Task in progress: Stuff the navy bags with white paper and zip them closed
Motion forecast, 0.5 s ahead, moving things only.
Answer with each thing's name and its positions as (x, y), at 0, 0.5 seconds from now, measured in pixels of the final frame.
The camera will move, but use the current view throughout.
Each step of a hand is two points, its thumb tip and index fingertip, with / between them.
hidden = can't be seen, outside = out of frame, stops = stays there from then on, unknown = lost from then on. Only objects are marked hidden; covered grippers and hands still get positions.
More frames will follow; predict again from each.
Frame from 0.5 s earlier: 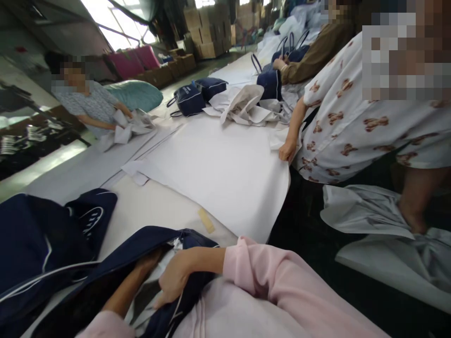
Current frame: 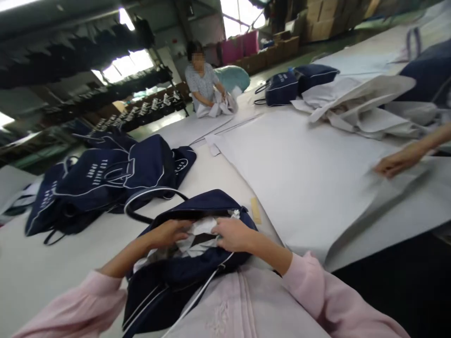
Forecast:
left hand: (188, 238)/(197, 225) (190, 256)/(203, 242)
right hand: (216, 242)/(212, 236) (208, 244)/(203, 244)

